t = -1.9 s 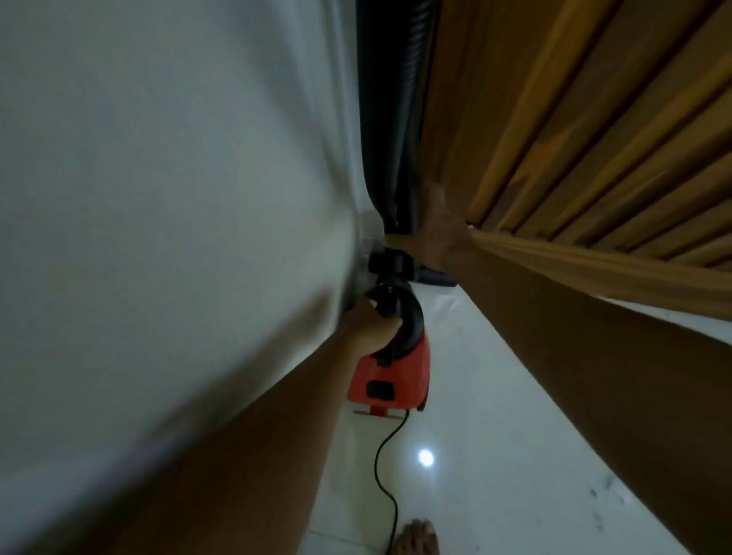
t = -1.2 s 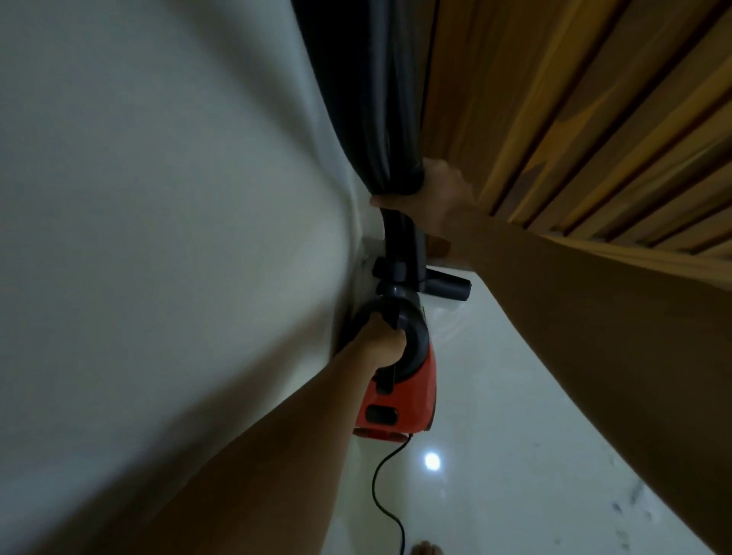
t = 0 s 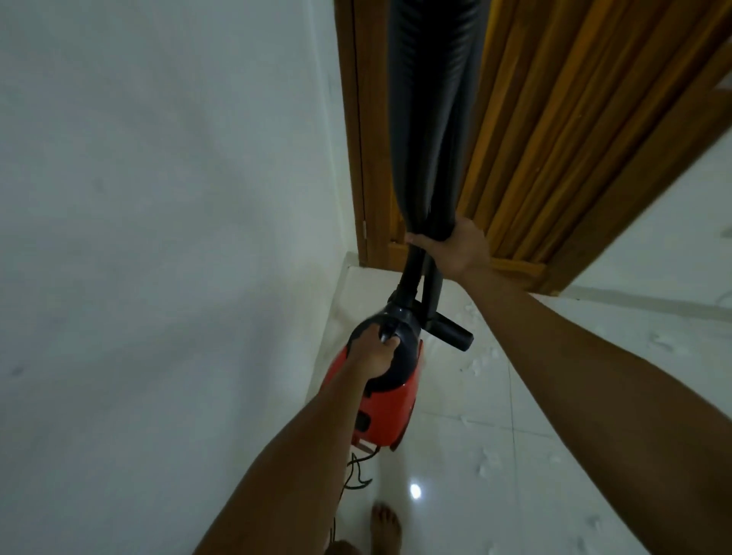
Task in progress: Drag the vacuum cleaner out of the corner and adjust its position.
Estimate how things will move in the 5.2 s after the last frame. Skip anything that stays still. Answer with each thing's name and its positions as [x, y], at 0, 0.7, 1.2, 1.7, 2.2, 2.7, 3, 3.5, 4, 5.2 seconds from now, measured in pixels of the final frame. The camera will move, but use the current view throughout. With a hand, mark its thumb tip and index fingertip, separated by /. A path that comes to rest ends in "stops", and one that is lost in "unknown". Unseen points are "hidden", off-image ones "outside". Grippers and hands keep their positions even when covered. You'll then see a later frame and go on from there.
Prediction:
red and black vacuum canister: [377, 380] outside outside outside hidden outside outside outside outside outside
black vacuum wand with hose and floor head: [440, 217] outside outside outside hidden outside outside outside outside outside
left hand: [396, 338]/[381, 327] outside outside outside unknown
right hand: [406, 234]/[430, 222] outside outside unknown

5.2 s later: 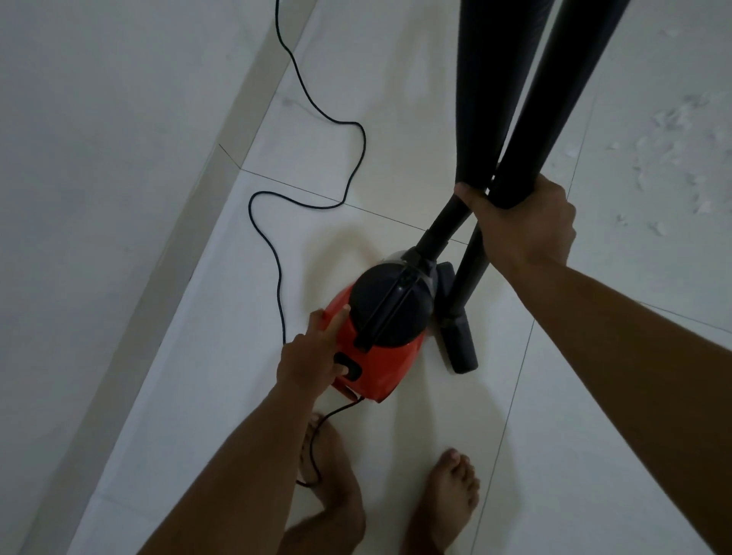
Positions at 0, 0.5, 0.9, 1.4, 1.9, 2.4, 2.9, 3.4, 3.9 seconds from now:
red and black vacuum canister: [377, 326] [375, 330] [330, 369] [293, 397] [292, 417] stops
black vacuum wand with hose and floor head: [515, 177] [510, 176] [461, 218] [426, 245] [544, 25] outside hidden hidden hidden
left hand: [346, 367]/[343, 304] [411, 292]/[395, 288] [361, 336]/[350, 324] [313, 366]/[305, 356] [296, 39]/outside unknown
right hand: [464, 179]/[496, 178] [464, 175]/[498, 168] [412, 216]/[447, 210] [375, 252]/[409, 237] [505, 297]/[516, 260] [490, 276]/[511, 233] unknown

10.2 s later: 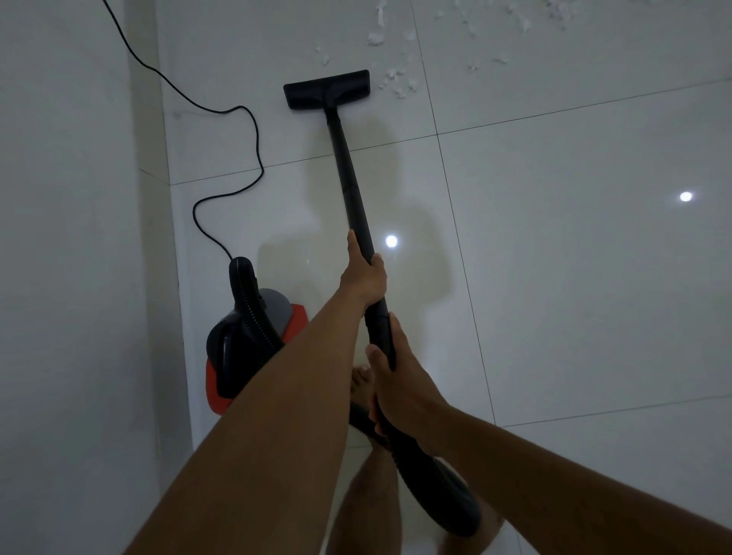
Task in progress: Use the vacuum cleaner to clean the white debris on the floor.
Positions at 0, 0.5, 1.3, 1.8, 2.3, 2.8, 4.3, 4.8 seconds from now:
black vacuum wand with hose and floor head: [363, 238] [339, 193] [318, 100] [322, 38] outside outside outside outside
left hand: [375, 254]/[349, 231] [355, 211]/[329, 190] [337, 133]/[311, 115] [341, 74]/[316, 65] [314, 31]/[290, 23] [299, 23]/[280, 20] [292, 2]/outside outside
right hand: [369, 344]/[383, 307] [340, 290]/[355, 260] [313, 177]/[324, 157] [323, 121]/[345, 102] [284, 46]/[300, 36] [275, 22]/[295, 23] [257, 15]/[283, 7] [254, 5]/outside

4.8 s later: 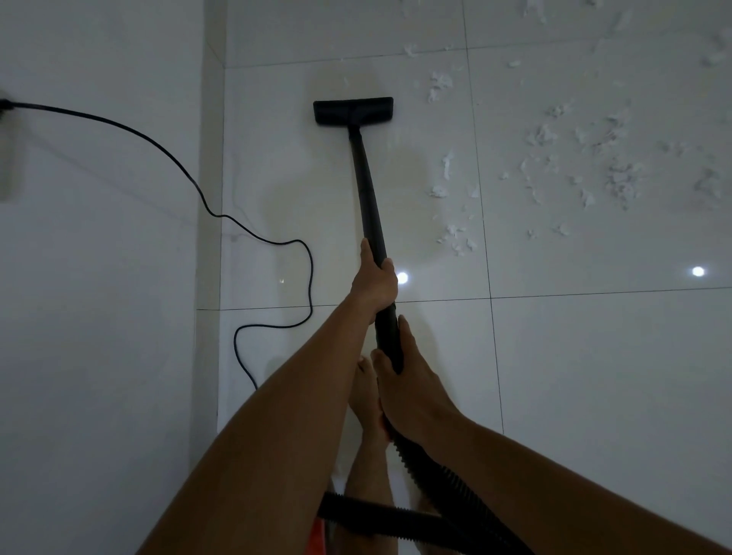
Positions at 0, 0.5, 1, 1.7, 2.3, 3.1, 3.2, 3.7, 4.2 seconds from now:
black vacuum wand with hose and floor head: [376, 246] [366, 221] [349, 193] [343, 157] [347, 105] [356, 19] [354, 4] outside outside
left hand: [385, 260]/[363, 239] [379, 237]/[354, 213] [363, 214]/[341, 191] [356, 181]/[336, 159] [360, 133]/[339, 113] [365, 45]/[345, 32] [363, 31]/[342, 19] outside outside
right hand: [376, 345]/[401, 309] [367, 313]/[386, 278] [342, 280]/[365, 247] [335, 236]/[359, 209] [337, 174]/[358, 154] [347, 70]/[369, 58] [343, 52]/[366, 36] [325, 6]/[351, 1] outside

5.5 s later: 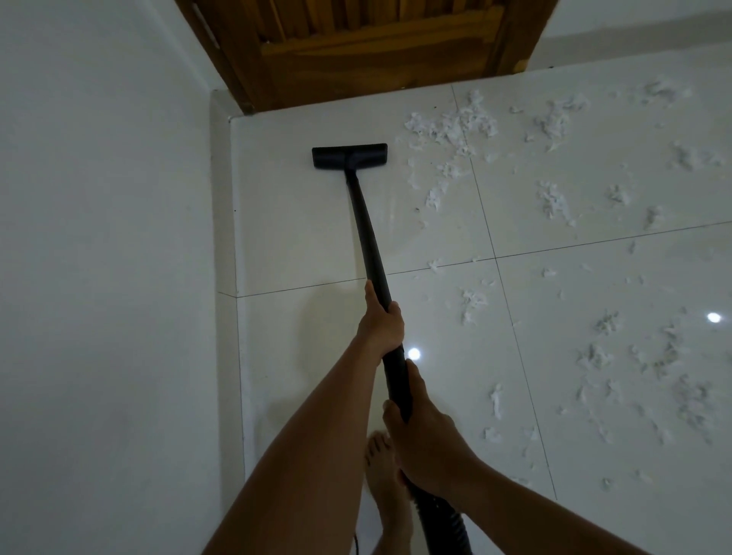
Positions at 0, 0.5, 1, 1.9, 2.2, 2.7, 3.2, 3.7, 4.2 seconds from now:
black vacuum wand with hose and floor head: [380, 286] [356, 234] [347, 188] [300, 166] [294, 159] [312, 178] [344, 268] [401, 408] outside
left hand: [392, 301]/[367, 279] [368, 249]/[345, 231] [359, 205]/[336, 191] [317, 183]/[296, 175] [312, 175]/[293, 166] [331, 195]/[306, 186] [362, 283]/[333, 265] [413, 412]/[380, 380] outside/[441, 547]
right hand: [385, 397]/[406, 349] [353, 323]/[372, 282] [353, 269]/[367, 231] [307, 233]/[316, 198] [301, 223]/[311, 190] [322, 253]/[326, 223] [358, 380]/[372, 330] outside/[437, 492] outside

